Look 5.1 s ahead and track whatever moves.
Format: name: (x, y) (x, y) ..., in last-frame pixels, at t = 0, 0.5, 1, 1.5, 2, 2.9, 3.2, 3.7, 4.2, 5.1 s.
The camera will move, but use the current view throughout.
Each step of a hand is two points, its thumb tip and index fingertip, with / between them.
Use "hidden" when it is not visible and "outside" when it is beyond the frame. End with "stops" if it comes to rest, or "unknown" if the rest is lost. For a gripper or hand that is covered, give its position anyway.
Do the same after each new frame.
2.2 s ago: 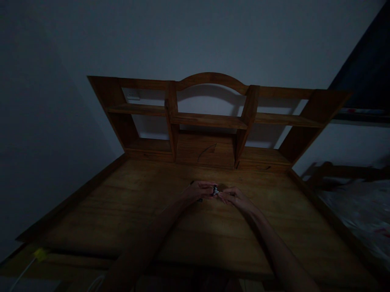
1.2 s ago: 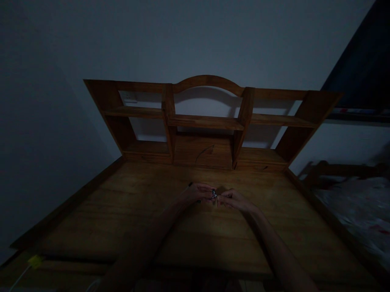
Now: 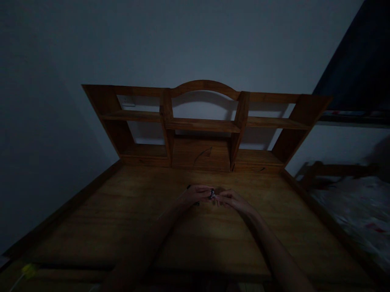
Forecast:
silver and black razor handle: (218, 195) (218, 196) (218, 194) (217, 194) (218, 197) (220, 199) (221, 198) (221, 196) (221, 193) (217, 217)
right hand: (218, 197)/(220, 206) (217, 197)/(224, 206) (217, 195)/(223, 205) (217, 195)/(224, 206) (217, 198)/(218, 207) (218, 199)/(216, 208) (219, 201)/(217, 207) (218, 200)/(217, 199) (218, 197)/(218, 193) (220, 213)/(213, 213)

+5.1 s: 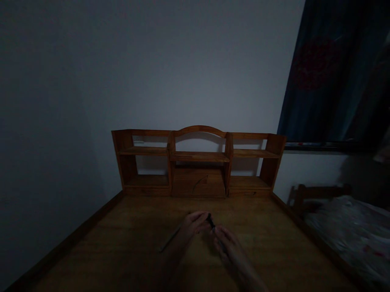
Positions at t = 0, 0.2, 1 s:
silver and black razor handle: (216, 235) (227, 239) (305, 249)
black razor blade cartridge: (209, 217) (217, 218) (292, 231)
left hand: (207, 214)/(210, 215) (199, 214)/(201, 213) unknown
right hand: (218, 230)/(213, 233) (228, 234)/(224, 237) (306, 254)/(301, 253)

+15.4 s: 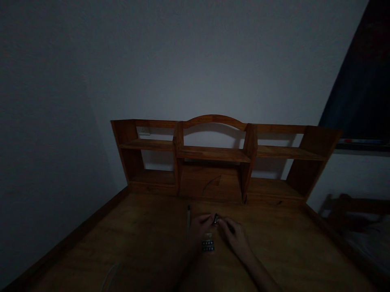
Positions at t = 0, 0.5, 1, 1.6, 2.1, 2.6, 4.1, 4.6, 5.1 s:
silver and black razor handle: (225, 224) (226, 226) (227, 226) (226, 227) (231, 221) (241, 222) (240, 226) (238, 226) (231, 215)
black razor blade cartridge: (215, 218) (217, 218) (217, 219) (215, 220) (213, 220) (210, 236) hidden (208, 237) (208, 237)
pale wooden toothbrush: (188, 222) (188, 222) (188, 222) (188, 222) (188, 222) (188, 222) (188, 222) (197, 216) (207, 210)
left hand: (214, 216)/(217, 218) (215, 217)/(218, 220) (215, 218)/(217, 220) (215, 219)/(218, 221) (213, 216)/(215, 218) (209, 230)/(208, 232) unknown
right hand: (222, 222)/(218, 224) (222, 223)/(219, 227) (221, 224)/(219, 229) (221, 225)/(219, 229) (230, 216)/(228, 221) (239, 210)/(235, 215) (239, 211)/(233, 217) (235, 216)/(232, 210) (229, 216)/(226, 218)

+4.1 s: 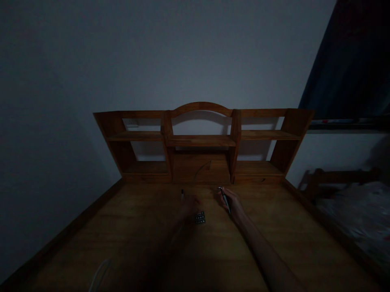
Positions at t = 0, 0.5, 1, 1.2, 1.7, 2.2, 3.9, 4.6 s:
silver and black razor handle: (225, 200) (224, 200) (218, 193) (218, 195) (218, 194) (219, 197) (212, 201) (212, 201)
pale wooden toothbrush: (182, 198) (188, 194) (194, 189) stops
right hand: (224, 189)/(220, 194) (221, 192)/(219, 189) (216, 193)/(215, 196) (214, 195)/(213, 195) (214, 196)/(212, 193) (217, 194)/(212, 193) (213, 196)/(211, 196) (213, 196)/(210, 195)

